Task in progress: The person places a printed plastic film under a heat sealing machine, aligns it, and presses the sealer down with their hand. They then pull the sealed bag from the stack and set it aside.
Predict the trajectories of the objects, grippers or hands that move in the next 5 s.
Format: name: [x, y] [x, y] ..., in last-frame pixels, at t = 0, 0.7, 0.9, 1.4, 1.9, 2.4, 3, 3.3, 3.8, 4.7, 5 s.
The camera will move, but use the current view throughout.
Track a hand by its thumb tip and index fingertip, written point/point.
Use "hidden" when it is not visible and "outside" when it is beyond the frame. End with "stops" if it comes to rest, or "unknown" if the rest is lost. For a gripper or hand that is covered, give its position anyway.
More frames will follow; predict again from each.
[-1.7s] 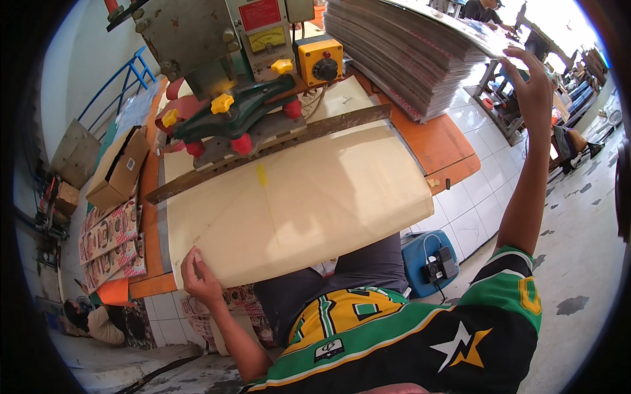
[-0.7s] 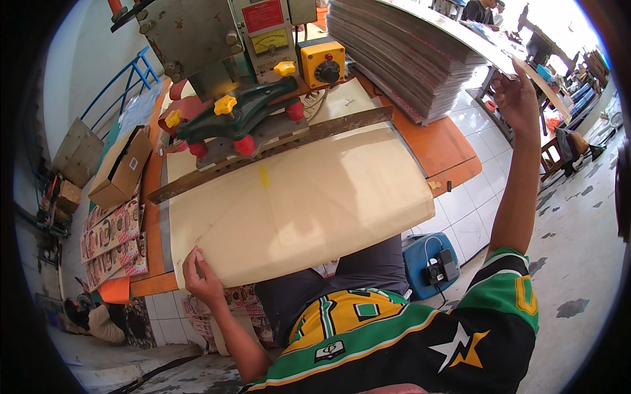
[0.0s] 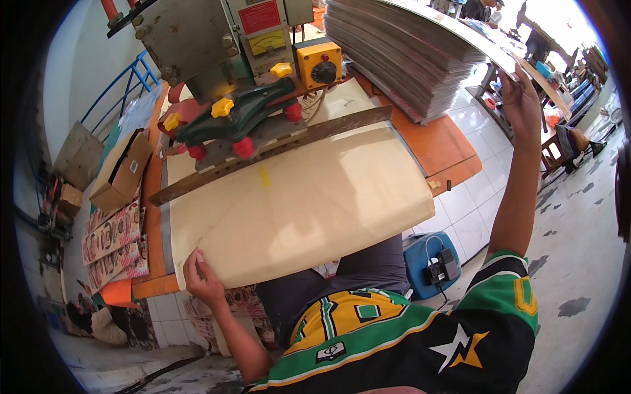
long printed plastic sleeve: [456, 27] [460, 23] [471, 23] [497, 30] [367, 73] [299, 180] [287, 197] [287, 203] [292, 207] stops
right hand: [517, 67]/[507, 61] [508, 52]/[503, 49] [517, 56]/[513, 51] [533, 96]/[532, 88] [518, 127]/[511, 111] [421, 132]/[406, 124] [381, 141]/[363, 134] [375, 144]/[362, 141] [377, 140]/[369, 142] [381, 151]/[362, 147] [381, 151]/[363, 149]

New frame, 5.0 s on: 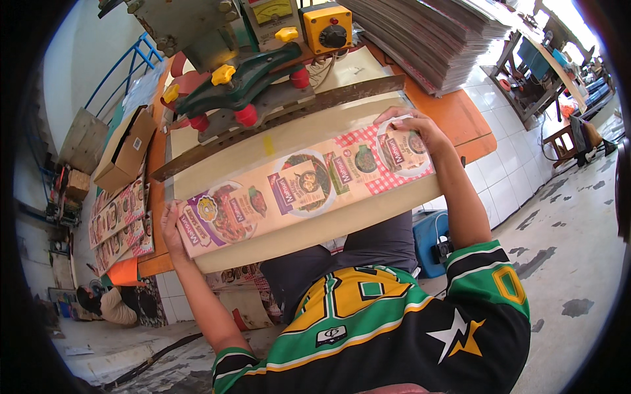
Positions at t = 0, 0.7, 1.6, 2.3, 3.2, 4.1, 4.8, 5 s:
long printed plastic sleeve: [305, 183] [304, 178] [304, 171] [295, 157] [294, 153] [287, 156] [287, 154] [293, 154]
left hand: [173, 206]/[179, 205] [170, 206]/[179, 203] [186, 232]/[185, 226] [186, 197]/[187, 188] [188, 188]/[188, 183] stops
right hand: [399, 127]/[379, 124] [405, 116]/[388, 113] [419, 136]/[417, 140] [390, 121]/[389, 113] [387, 115]/[387, 111] stops

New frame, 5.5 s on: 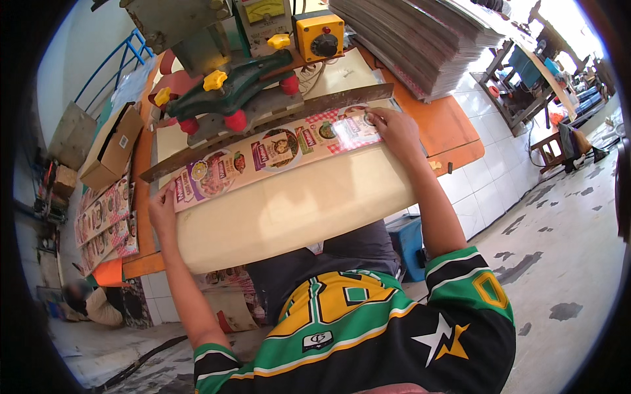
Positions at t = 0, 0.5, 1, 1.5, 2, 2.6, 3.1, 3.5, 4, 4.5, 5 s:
left hand: [171, 185]/[172, 180] [172, 184]/[172, 180] [172, 183]/[172, 179] [175, 195]/[174, 188] [175, 205]/[174, 195] stops

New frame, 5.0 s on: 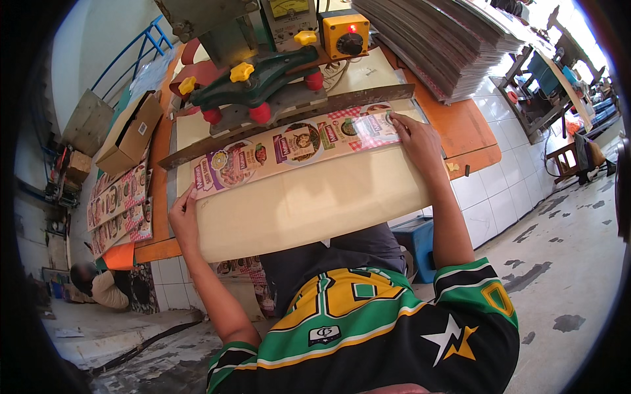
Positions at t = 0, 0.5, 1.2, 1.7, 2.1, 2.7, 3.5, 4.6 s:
left hand: [193, 192]/[191, 183] [193, 192]/[191, 184] [192, 190]/[190, 181] [195, 174]/[193, 163] [194, 175]/[194, 162] [195, 174]/[193, 163] [193, 176]/[190, 164] [193, 173]/[188, 167]
right hand: [398, 123]/[395, 117] [397, 123]/[395, 117] [397, 121]/[396, 113] [389, 114]/[388, 108] [390, 112]/[390, 108] [391, 112]/[389, 108] [395, 111]/[395, 94] [396, 111]/[397, 94]

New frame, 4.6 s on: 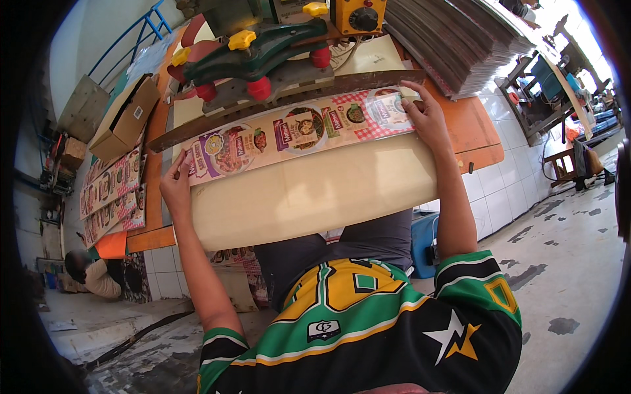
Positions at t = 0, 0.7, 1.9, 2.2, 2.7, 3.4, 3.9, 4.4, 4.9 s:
long printed plastic sleeve: [299, 132] [303, 131] [296, 132] [291, 130] [285, 140] [260, 167] [256, 174] stops
left hand: [188, 158]/[183, 152] [184, 161]/[174, 150] [161, 170]/[140, 165] [164, 164]/[153, 160] [150, 171]/[153, 171] [265, 153]/[251, 133] [393, 150]/[387, 143] [392, 144]/[394, 138] [390, 158]/[388, 150]
right hand: [402, 102]/[404, 85] [417, 98]/[405, 98] [426, 108]/[416, 114] [417, 112]/[410, 120] [401, 124]/[392, 118] [358, 162]/[350, 152] [360, 163]/[353, 160] [360, 163]/[352, 159] [362, 164]/[356, 162]

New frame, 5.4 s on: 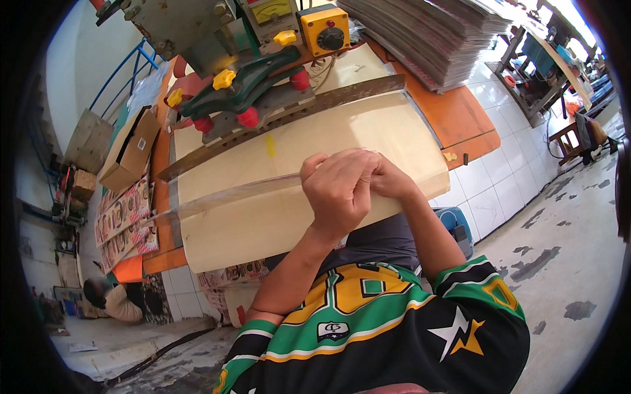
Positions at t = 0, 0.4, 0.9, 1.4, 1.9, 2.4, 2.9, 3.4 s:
long printed plastic sleeve: [246, 190] [249, 199] [378, 179] [444, 141] [411, 157] [363, 179] [246, 205] [146, 232]
left hand: [369, 159]/[374, 159] [301, 181]/[325, 183] [83, 267]/[85, 265] [105, 294]/[104, 281] [223, 297]/[227, 290] [278, 285]/[273, 272] [287, 278]/[274, 236] [152, 254]/[142, 246]
right hand: [348, 176]/[340, 170] [348, 191]/[333, 182] [495, 138]/[493, 136] [538, 144]/[533, 134] [507, 142]/[498, 135] [474, 150]/[464, 137] [389, 169]/[371, 158] [363, 197]/[347, 189]

